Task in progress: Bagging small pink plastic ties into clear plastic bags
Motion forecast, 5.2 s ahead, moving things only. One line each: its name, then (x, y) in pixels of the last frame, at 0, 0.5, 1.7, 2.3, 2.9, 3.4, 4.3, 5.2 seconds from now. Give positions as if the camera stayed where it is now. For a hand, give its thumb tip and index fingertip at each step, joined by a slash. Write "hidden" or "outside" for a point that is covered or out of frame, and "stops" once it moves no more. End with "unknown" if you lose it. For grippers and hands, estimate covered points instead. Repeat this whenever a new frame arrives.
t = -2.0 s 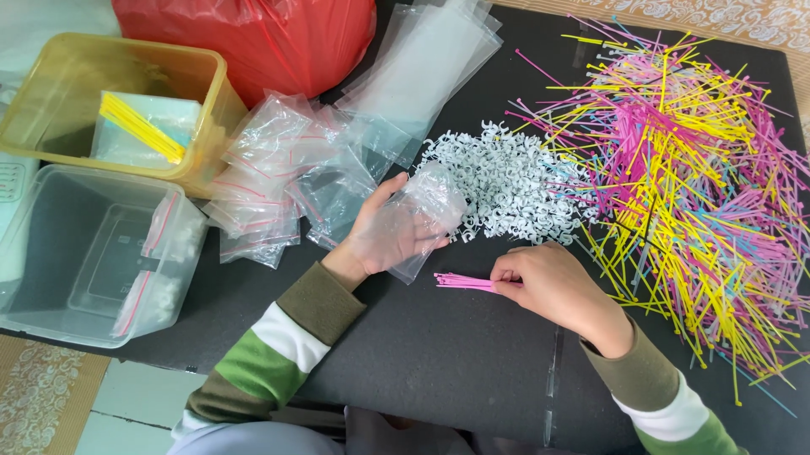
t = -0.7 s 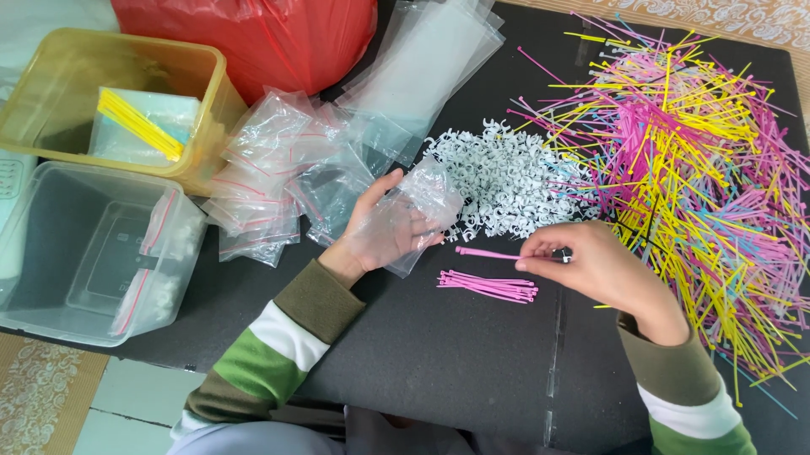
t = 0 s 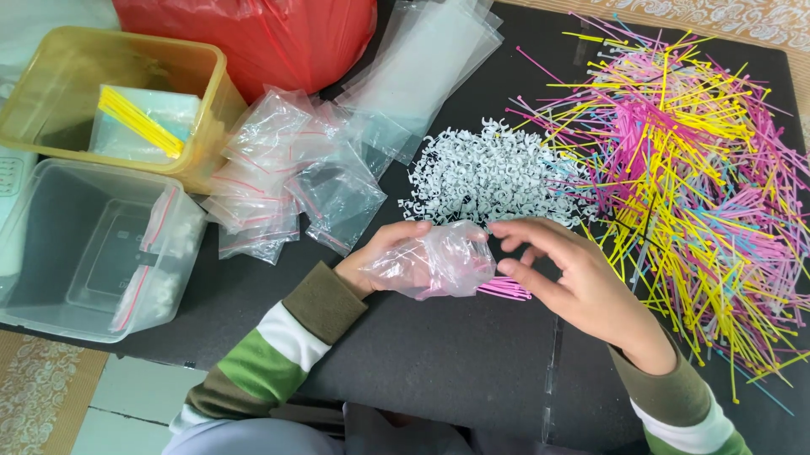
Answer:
clear plastic bag: (433, 260) (419, 234) (430, 257) (415, 226) (414, 227) (439, 264) (416, 222) (416, 226)
bundle of pink plastic ties: (502, 289) (476, 281) (500, 283) (473, 271) (498, 274) (498, 274) (468, 272) (473, 272)
small bunch of pink ties: (445, 269) (428, 263) hidden hidden hidden hidden hidden hidden
small bunch of pink ties: hidden hidden hidden hidden (505, 227) (501, 261) hidden hidden
left hand: (434, 220)/(474, 240) (415, 183)/(457, 232) (437, 214)/(467, 237) (404, 177)/(451, 207) (404, 179)/(448, 199) (449, 225)/(479, 235) (400, 178)/(444, 192) (410, 182)/(444, 198)
right hand: (506, 269)/(489, 227) (496, 287)/(490, 267) (519, 245)/(490, 206) (500, 274)/(498, 271) (534, 236)/(523, 238) (524, 257)/(511, 253) (496, 277)/(500, 278) (504, 278)/(504, 271)

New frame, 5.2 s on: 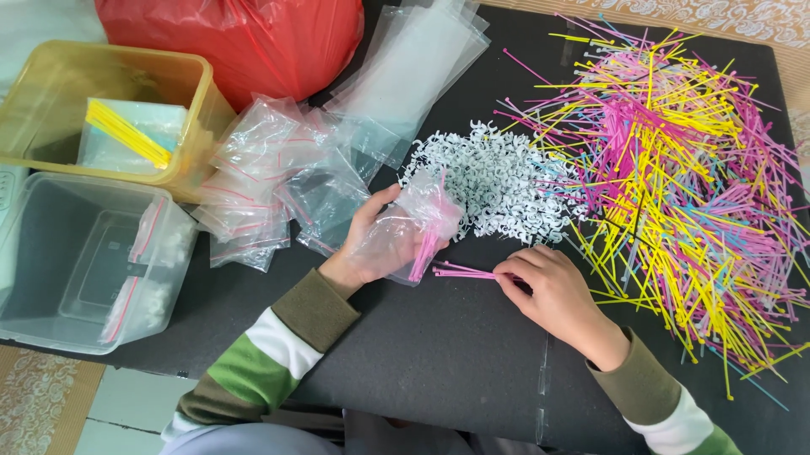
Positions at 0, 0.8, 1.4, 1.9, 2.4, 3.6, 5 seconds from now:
clear plastic bag: (408, 227) (423, 251) (448, 283) (397, 216) (399, 220) (447, 298) (427, 261)
bundle of pink plastic ties: (466, 272) (481, 278) (475, 276) (470, 276) (483, 270) (447, 311) (435, 284)
small bunch of pink ties: hidden (541, 228) (490, 280) hidden hidden hidden hidden
left hand: (400, 183)/(435, 199) (426, 209)/(455, 222) (460, 253)/(486, 257) (376, 168)/(427, 184) (388, 172)/(428, 188) (469, 259)/(489, 277) (429, 212)/(450, 236)
right hand: (497, 277)/(497, 271) (570, 242)/(562, 239) (513, 295)/(501, 246) (503, 274)/(504, 272) (523, 256)/(517, 253) (535, 267)/(524, 261) (537, 259)/(533, 258)

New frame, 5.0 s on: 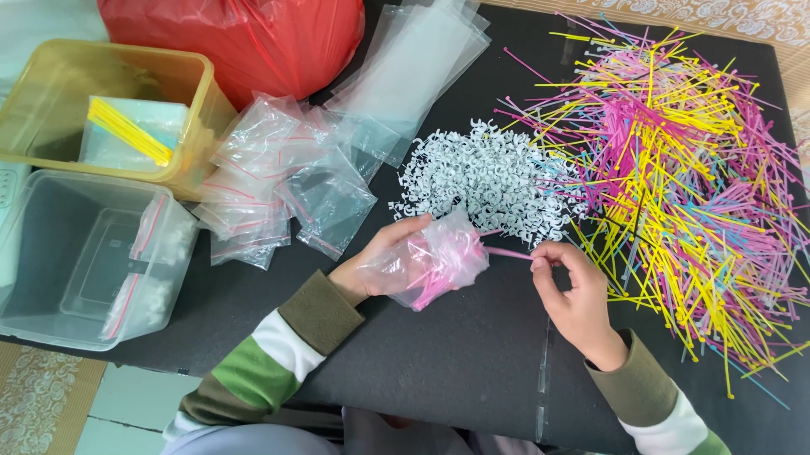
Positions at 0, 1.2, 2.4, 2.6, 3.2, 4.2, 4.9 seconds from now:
clear plastic bag: (428, 260) (446, 288) (448, 306) (451, 302) (463, 291) (487, 263) (498, 260)
bundle of pink plastic ties: (437, 283) (452, 308) (446, 330) (447, 326) (450, 307) (469, 263) (498, 240)
left hand: (431, 211)/(451, 235) (460, 242)/(458, 265) (472, 263)/(483, 291) (460, 236)/(485, 286) (426, 208)/(493, 268) (465, 274)/(481, 276) (478, 300)/(493, 290)
right hand: (538, 258)/(534, 257) (561, 263)/(556, 249) (499, 315)/(477, 306) (503, 315)/(486, 293) (496, 314)/(492, 289) (509, 293)/(495, 279) (534, 280)/(513, 261)

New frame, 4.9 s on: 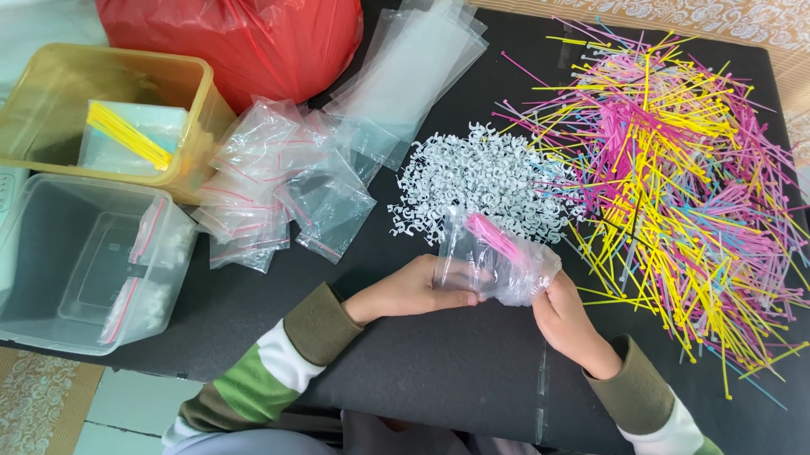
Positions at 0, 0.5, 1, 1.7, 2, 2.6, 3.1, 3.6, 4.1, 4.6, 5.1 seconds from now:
clear plastic bag: (495, 259) (480, 275) (471, 278) (468, 262) (467, 261) (468, 261) (471, 266) (471, 273) (472, 256) (471, 237) (464, 267)
bundle of pink plastic ties: (495, 239) (478, 256) (465, 259) (450, 244) (450, 245) (452, 243) (456, 249) (457, 255) (452, 241) (433, 227) (424, 268)
left hand: (476, 298)/(490, 288) (474, 266)/(482, 260) (470, 267)/(476, 268) (454, 233)/(451, 247) (457, 229)/(455, 245) (456, 232)/(456, 244) (455, 241)/(451, 257) (467, 243)/(466, 253) (456, 230)/(455, 241) (426, 214)/(425, 225) (427, 253)/(425, 266)
right hand: (531, 278)/(510, 260) (515, 291)/(509, 276) (496, 303)/(493, 301) (497, 305)/(493, 277) (494, 302)/(495, 288) (495, 299)/(502, 293) (499, 300)/(508, 297) (515, 294)/(541, 228) (552, 277)/(558, 280) (585, 251)/(575, 245) (575, 248)/(561, 260)

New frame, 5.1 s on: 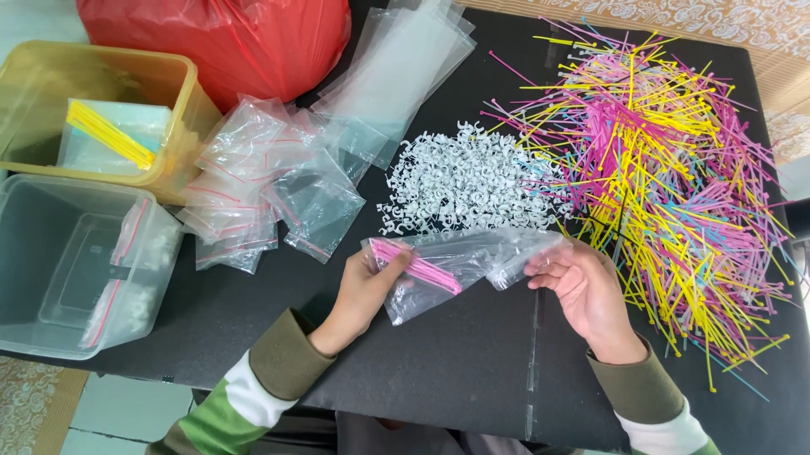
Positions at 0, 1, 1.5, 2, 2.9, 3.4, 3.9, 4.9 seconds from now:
clear plastic bag: (456, 265) (438, 283) (445, 298) (434, 302) (433, 303) (447, 300) (434, 308) (442, 324)
bundle of pink plastic ties: (415, 267) (400, 310) (381, 324) (360, 319) (369, 324) (399, 351) (387, 333) (400, 343)
left hand: (418, 251)/(416, 265) (444, 335)/(437, 310) (415, 338)/(413, 331) (411, 324)/(405, 278) (424, 331)/(401, 277) (395, 321)/(375, 277) (403, 323)/(377, 277) (464, 286)/(451, 260)
right hand: (564, 246)/(551, 257) (511, 273)/(504, 262) (530, 274)/(513, 258) (529, 288)/(506, 256) (542, 272)/(528, 227) (378, 378)/(370, 304) (446, 316)/(439, 265) (471, 317)/(475, 255)

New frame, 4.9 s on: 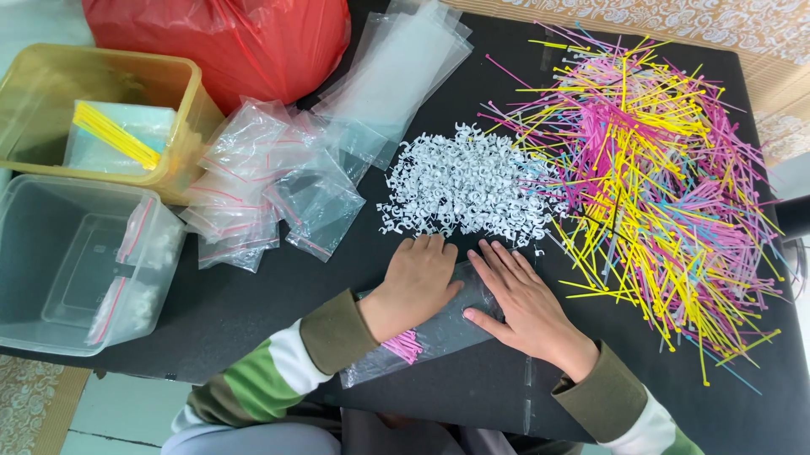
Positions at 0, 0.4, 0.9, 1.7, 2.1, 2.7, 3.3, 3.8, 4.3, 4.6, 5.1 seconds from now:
clear plastic bag: (437, 322) (445, 295) (462, 282) (462, 302) (459, 306) (459, 295) (456, 298) (461, 296) stops
bundle of pink plastic ties: (395, 341) (389, 324) (459, 343) (458, 333) (453, 339) (454, 326) (449, 326) (454, 324) (450, 321) (450, 315) (455, 309)
left hand: (459, 285)/(446, 260) (460, 270)/(466, 245) (452, 247)/(450, 245) (432, 230)/(438, 228) (441, 230)/(438, 213) (435, 219)/(425, 207) (449, 235)/(446, 235) (453, 232)/(451, 235) (449, 233)/(450, 232) (439, 231)/(442, 224) (429, 232)/(442, 231)
right hand: (465, 315)/(469, 254) (539, 267)/(554, 231) (501, 256)/(501, 225) (509, 240)/(515, 245) (504, 242)/(502, 243) (500, 241)/(497, 224) (511, 233)/(504, 228) (514, 229)/(512, 222) (493, 251)/(498, 234) (498, 250)/(498, 232) (509, 238)/(509, 246)

